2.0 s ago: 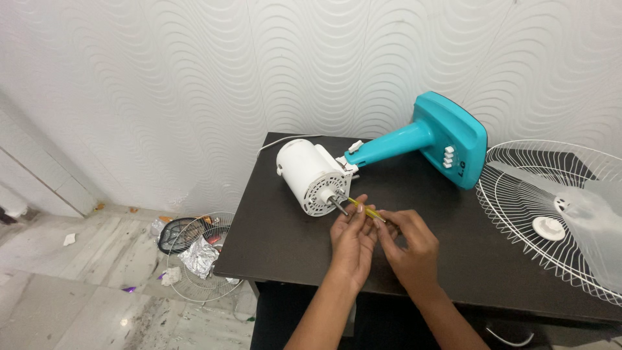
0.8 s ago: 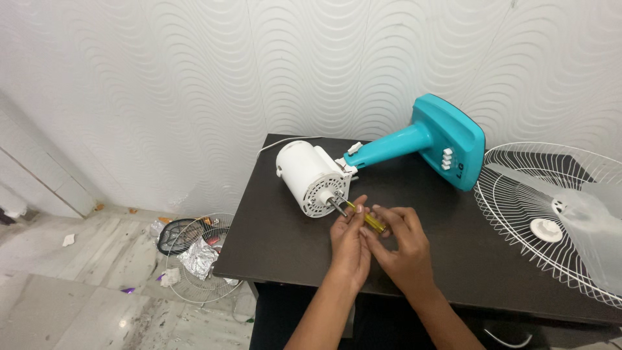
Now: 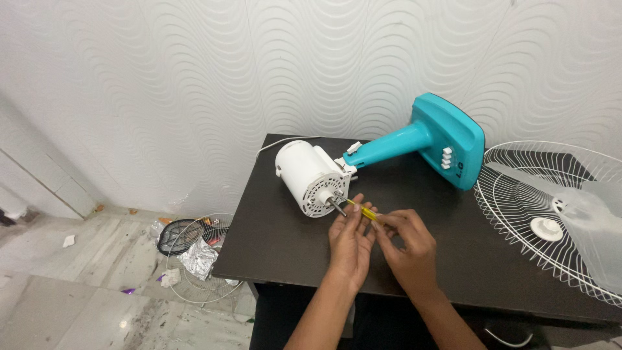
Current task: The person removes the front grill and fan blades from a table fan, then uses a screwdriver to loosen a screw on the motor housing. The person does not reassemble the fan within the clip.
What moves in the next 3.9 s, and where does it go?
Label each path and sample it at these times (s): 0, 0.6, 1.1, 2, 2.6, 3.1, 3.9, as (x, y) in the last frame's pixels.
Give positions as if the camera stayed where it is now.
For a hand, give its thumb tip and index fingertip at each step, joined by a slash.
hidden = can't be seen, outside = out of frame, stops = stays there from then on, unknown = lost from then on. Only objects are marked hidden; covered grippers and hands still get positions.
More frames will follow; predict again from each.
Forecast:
yellow-handled screwdriver: (363, 208) (363, 209) (362, 209) (361, 209) (360, 210) (375, 203) hidden
left hand: (357, 206)/(362, 197) (360, 205)/(364, 196) (359, 207)/(362, 197) (357, 209)/(362, 198) (358, 206)/(364, 198) (380, 215)/(390, 217) (343, 222)/(337, 217)
right hand: (376, 224)/(380, 216) (375, 228)/(379, 213) (375, 222)/(381, 210) (376, 223)/(380, 213) (377, 228)/(377, 218) (388, 215)/(391, 203) (334, 198)/(339, 191)

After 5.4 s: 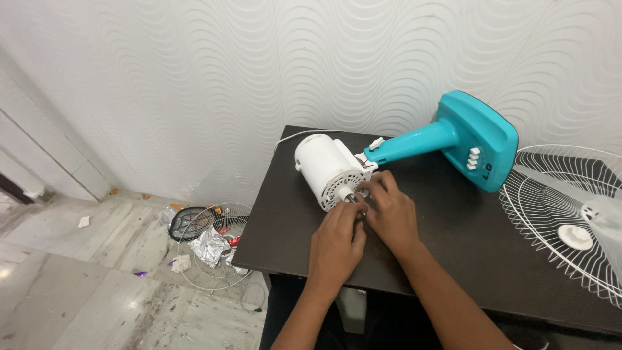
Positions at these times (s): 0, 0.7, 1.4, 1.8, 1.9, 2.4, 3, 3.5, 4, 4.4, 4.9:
yellow-handled screwdriver: hidden hidden (414, 213) (445, 214) (444, 214) (438, 220) (443, 218) stops
left hand: (361, 225)/(363, 209) (361, 226)/(362, 209) (400, 233)/(401, 221) (422, 216)/(426, 201) (419, 218)/(423, 200) (420, 208)/(415, 208) (415, 205)/(416, 207) (435, 220)/(436, 208) (433, 223)/(432, 214) stops
right hand: (359, 197)/(364, 187) (357, 197)/(362, 190) (398, 208)/(404, 203) (431, 208)/(431, 197) (429, 207)/(429, 199) (423, 213)/(423, 204) (424, 208)/(425, 204) (465, 187)/(463, 184) (534, 228)/(536, 225) (532, 228)/(530, 226) (535, 232)/(533, 229)

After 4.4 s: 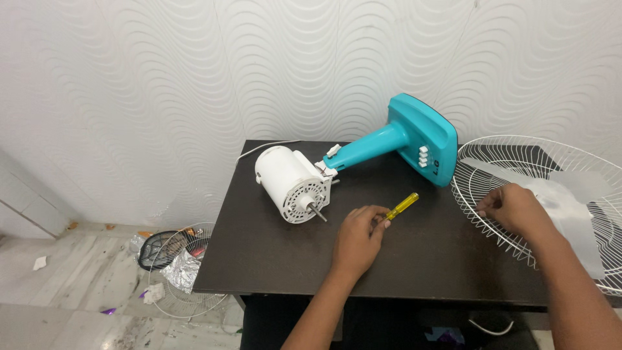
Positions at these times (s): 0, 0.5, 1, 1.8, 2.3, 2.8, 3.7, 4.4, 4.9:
yellow-handled screwdriver: (395, 212) (395, 212) (391, 209) (351, 210) (347, 213) (344, 210) (343, 208) stops
left hand: (388, 223)/(388, 214) (389, 222)/(389, 213) (384, 218)/(385, 209) (314, 207)/(295, 183) (324, 211)/(295, 179) (339, 217)/(302, 181) (336, 218)/(302, 183) (304, 204)/(306, 179) (304, 203)/(305, 178)
right hand: (482, 214)/(481, 212) (485, 217)/(483, 215) (471, 188)/(471, 175) (350, 217)/(348, 213) (347, 216)/(341, 211) (343, 212)/(338, 206) (342, 210)/(336, 202) (343, 213)/(338, 196) (348, 208)/(345, 193)

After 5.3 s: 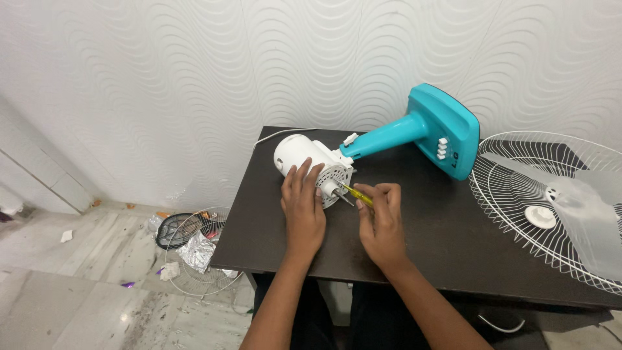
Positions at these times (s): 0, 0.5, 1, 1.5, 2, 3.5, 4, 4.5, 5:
left hand: (319, 191)/(321, 166) (318, 192)/(320, 167) (319, 193)/(319, 167) (318, 194)/(319, 168) (344, 198)/(345, 203) (366, 193)/(373, 207) (365, 195)/(367, 207) (369, 190)/(369, 201) (366, 192)/(366, 200)
right hand: (360, 202)/(359, 187) (356, 201)/(353, 188) (361, 199)/(358, 188) (361, 199)/(357, 189) (366, 200)/(365, 188) (375, 204)/(374, 195) (377, 200)/(377, 201) (379, 200)/(385, 191) (374, 205)/(375, 198)

